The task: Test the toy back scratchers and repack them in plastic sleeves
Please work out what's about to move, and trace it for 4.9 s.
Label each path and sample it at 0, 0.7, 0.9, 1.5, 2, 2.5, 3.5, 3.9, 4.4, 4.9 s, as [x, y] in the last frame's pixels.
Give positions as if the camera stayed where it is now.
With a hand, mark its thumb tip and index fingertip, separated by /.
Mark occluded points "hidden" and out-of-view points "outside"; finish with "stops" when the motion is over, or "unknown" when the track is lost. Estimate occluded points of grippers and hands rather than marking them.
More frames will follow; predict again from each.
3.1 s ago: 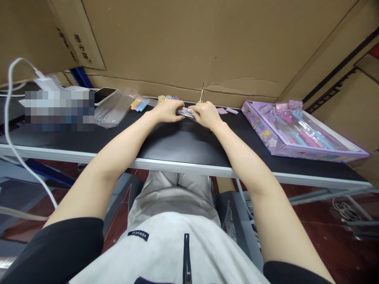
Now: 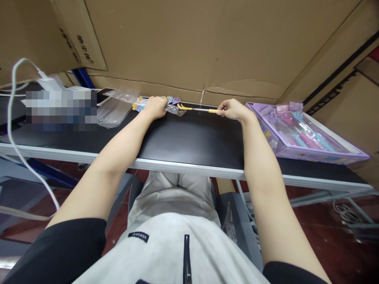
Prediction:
yellow back scratcher with yellow grip: [200, 110] [193, 112] [190, 112] [182, 113] [178, 111] [181, 111] [187, 118] [186, 118] stops
clear plastic sleeve: [166, 107] [169, 110] [169, 110] [170, 110] [170, 110] [170, 109] [187, 117] [187, 117] [187, 117] [184, 119]
left hand: [163, 109]/[165, 106] [167, 112]/[171, 110] [168, 113]/[172, 110] [175, 114]/[179, 114] [173, 112]/[177, 113] [178, 112]/[182, 113] [186, 122]/[189, 121] [183, 125]/[189, 121] [182, 127]/[191, 121] [182, 121]/[188, 117]
right hand: [210, 115]/[217, 113] [206, 117]/[212, 114] [201, 117]/[207, 114] [192, 118]/[197, 115] [197, 118]/[201, 117] [187, 118]/[195, 115] [187, 129]/[188, 131] [187, 128]/[188, 130] [185, 130]/[186, 132] [183, 132]/[182, 135]

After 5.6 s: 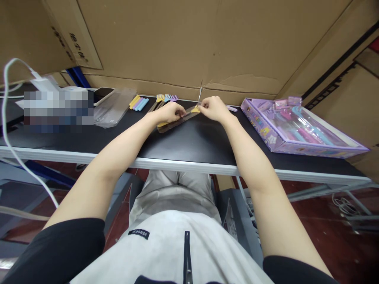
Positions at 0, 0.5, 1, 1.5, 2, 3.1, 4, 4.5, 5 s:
yellow back scratcher with yellow grip: [179, 118] [181, 115] [182, 116] [184, 115] [183, 115] [181, 117] [167, 118] stops
clear plastic sleeve: [181, 120] [185, 115] [185, 116] [186, 115] [185, 115] [184, 117] [167, 121] stops
small purple label card: [220, 108] [220, 108] [219, 108] [217, 107] [206, 103] [211, 107] [212, 107] [209, 108] [209, 107]
left hand: [177, 118]/[185, 117] [173, 119]/[183, 116] [175, 116]/[183, 117] [175, 116]/[183, 117] [180, 118]/[183, 118] [172, 120]/[178, 119] [204, 119]/[201, 108] stops
right hand: [198, 108]/[200, 110] [227, 108]/[226, 108] [218, 112]/[223, 107] [218, 110]/[220, 104] [205, 104]/[211, 103] [211, 109]/[209, 105] [209, 109]/[210, 105] [210, 111]/[206, 106] [211, 107]/[212, 106]

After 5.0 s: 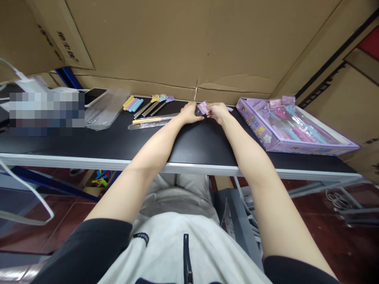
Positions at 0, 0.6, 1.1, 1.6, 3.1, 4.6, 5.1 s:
yellow back scratcher with yellow grip: [161, 118] [161, 119] [161, 119] [161, 119] [161, 119] [168, 118] [170, 117]
clear plastic sleeve: [161, 121] [161, 122] [161, 122] [161, 122] [160, 122] [169, 120] [171, 119]
left hand: [200, 119]/[197, 109] [201, 119]/[197, 109] [201, 118]/[198, 109] [200, 119]/[197, 109] [196, 114]/[192, 102] [94, 100]/[64, 75] [174, 109]/[175, 105]

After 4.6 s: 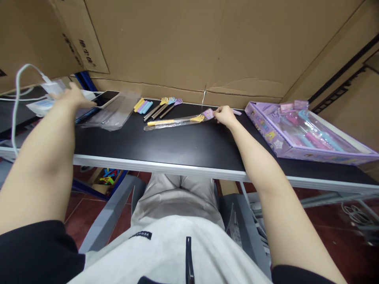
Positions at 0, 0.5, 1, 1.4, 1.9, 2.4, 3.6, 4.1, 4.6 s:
yellow back scratcher with yellow grip: [176, 121] [178, 120] [179, 112] [179, 101] [179, 102] [181, 107] [299, 113] [285, 116] [273, 119]
clear plastic sleeve: [177, 122] [179, 122] [180, 114] [178, 99] [178, 100] [181, 105] [298, 113] [284, 116] [272, 118]
small purple label card: [208, 114] [209, 112] [208, 90] [154, 68] [152, 76] [157, 82] [274, 105] [271, 108] [268, 110]
left hand: [107, 102]/[82, 79] [183, 112]/[184, 108] [183, 110]/[182, 103] [178, 97]/[176, 92] [179, 97]/[177, 93] [180, 101]/[181, 98] [194, 121]/[196, 124] stops
right hand: [214, 116]/[214, 117] [212, 113]/[213, 111] [210, 102]/[212, 98] [190, 113]/[194, 106] [190, 120]/[194, 113] [192, 119]/[191, 109] [301, 120]/[304, 108] unknown

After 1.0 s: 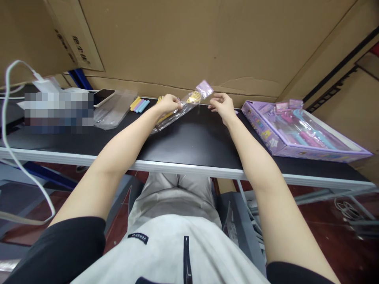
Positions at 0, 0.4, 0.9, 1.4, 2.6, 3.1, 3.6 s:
yellow back scratcher with yellow grip: [176, 111] [176, 100] [176, 101] [178, 106] [293, 112] [280, 115] [269, 118]
clear plastic sleeve: [177, 113] [175, 98] [175, 99] [178, 103] [293, 112] [279, 114] [267, 116]
small purple label card: [204, 89] [150, 66] [148, 74] [153, 81] [269, 104] [266, 106] [264, 109]
left hand: [180, 108]/[179, 101] [175, 96]/[172, 91] [176, 96]/[174, 91] [177, 100]/[177, 96] [191, 120]/[193, 123] stops
right hand: [206, 101]/[209, 97] [187, 112]/[191, 104] [187, 119]/[191, 112] [189, 118]/[188, 107] [296, 118]/[298, 107] unknown

